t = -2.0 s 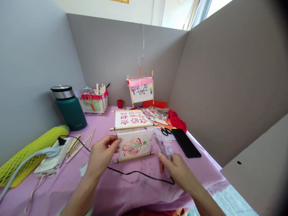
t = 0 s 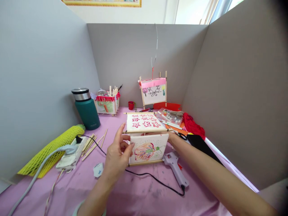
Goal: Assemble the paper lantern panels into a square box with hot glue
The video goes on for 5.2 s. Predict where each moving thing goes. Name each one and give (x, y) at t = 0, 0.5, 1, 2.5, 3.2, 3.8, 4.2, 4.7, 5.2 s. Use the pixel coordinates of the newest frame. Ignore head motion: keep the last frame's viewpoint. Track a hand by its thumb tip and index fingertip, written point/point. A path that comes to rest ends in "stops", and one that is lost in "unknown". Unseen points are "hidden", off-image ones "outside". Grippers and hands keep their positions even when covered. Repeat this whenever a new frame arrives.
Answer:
left hand: (132, 143)/(123, 124) (131, 144)/(128, 126) (132, 143)/(129, 126) (132, 144)/(125, 125) (132, 144)/(129, 128) (132, 144)/(131, 133) stops

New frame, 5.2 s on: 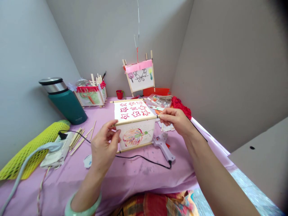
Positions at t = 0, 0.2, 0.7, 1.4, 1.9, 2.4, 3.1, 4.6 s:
white paper lantern box with butterfly and red star drawings: (135, 125) (134, 125) (134, 125) (135, 125) (134, 125) (124, 116) (129, 120) (130, 121)
left hand: (119, 131)/(117, 121) (119, 131)/(117, 121) (119, 129)/(118, 122) (119, 126)/(119, 124) (120, 123)/(120, 122) (102, 117)/(101, 115) (113, 142)/(114, 143) (113, 138)/(115, 138)
right hand: (159, 116)/(161, 119) (156, 119)/(154, 110) (153, 118)/(150, 116) (158, 123)/(155, 113) (150, 137)/(152, 140) (146, 119)/(146, 122) (135, 122)/(135, 121) (158, 142)/(158, 138)

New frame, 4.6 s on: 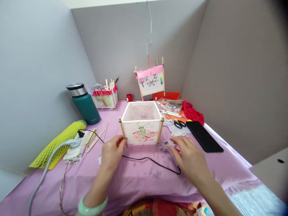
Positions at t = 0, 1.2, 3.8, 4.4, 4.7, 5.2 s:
white paper lantern box with butterfly and red star drawings: (142, 124) (147, 120) (147, 123) stops
left hand: (125, 139)/(126, 139) (133, 130)/(132, 133) (58, 158)/(61, 154) (116, 141)/(114, 157) (123, 142)/(115, 157) (122, 142)/(120, 146)
right hand: (169, 146)/(169, 142) (137, 137)/(139, 139) (104, 140)/(101, 136) (105, 171)/(110, 149) (115, 170)/(108, 162) (171, 137)/(167, 138)

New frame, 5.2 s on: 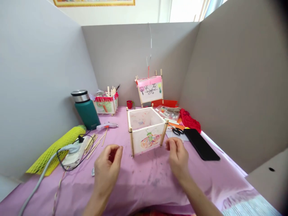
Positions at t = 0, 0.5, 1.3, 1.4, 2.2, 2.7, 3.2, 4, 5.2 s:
left hand: (122, 148)/(120, 152) (130, 132)/(131, 127) (162, 134)/(160, 131) (166, 133)/(161, 134) (146, 135)/(149, 126) (128, 157)/(128, 156) (128, 155)/(128, 152) (131, 150)/(125, 148) (127, 151)/(125, 148)
right hand: (169, 144)/(165, 145) (162, 144)/(161, 144) (161, 154)/(161, 157) (160, 154)/(161, 157) (162, 156)/(162, 156) (130, 139)/(133, 136) (127, 131)/(130, 135) (134, 119)/(140, 122) (127, 135)/(131, 138)

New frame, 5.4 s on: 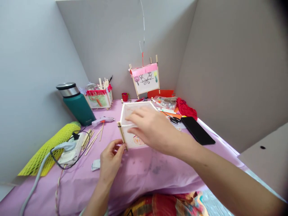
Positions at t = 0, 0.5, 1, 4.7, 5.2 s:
white paper lantern box with butterfly and red star drawings: (141, 124) (142, 124) (138, 118) (135, 116) (135, 117)
left hand: (126, 144)/(124, 142) (127, 145)/(127, 143) (124, 136)/(125, 135) (121, 100)/(123, 99) (122, 100)/(122, 101)
right hand: (131, 128)/(130, 125) (160, 142)/(161, 142) (155, 132)/(155, 134) unknown

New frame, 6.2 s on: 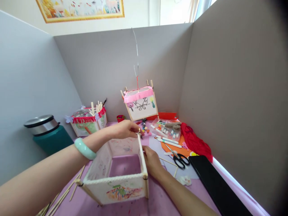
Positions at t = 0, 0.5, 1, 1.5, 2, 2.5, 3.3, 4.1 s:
white paper lantern box with butterfly and red star drawings: (118, 169) (116, 168) (116, 166) (120, 175) (120, 174) (113, 185) stops
left hand: (139, 136)/(142, 136) (138, 136)/(141, 136) (110, 124)/(108, 122) (73, 194)/(87, 183) (96, 208)/(101, 200) (92, 213)/(95, 201) outside outside/(132, 213)
right hand: (142, 152)/(137, 149) (142, 151)/(137, 149) (142, 151)/(138, 148) (153, 163)/(150, 171) (145, 202)/(149, 202) (145, 203)/(149, 203) (149, 214)/outside outside

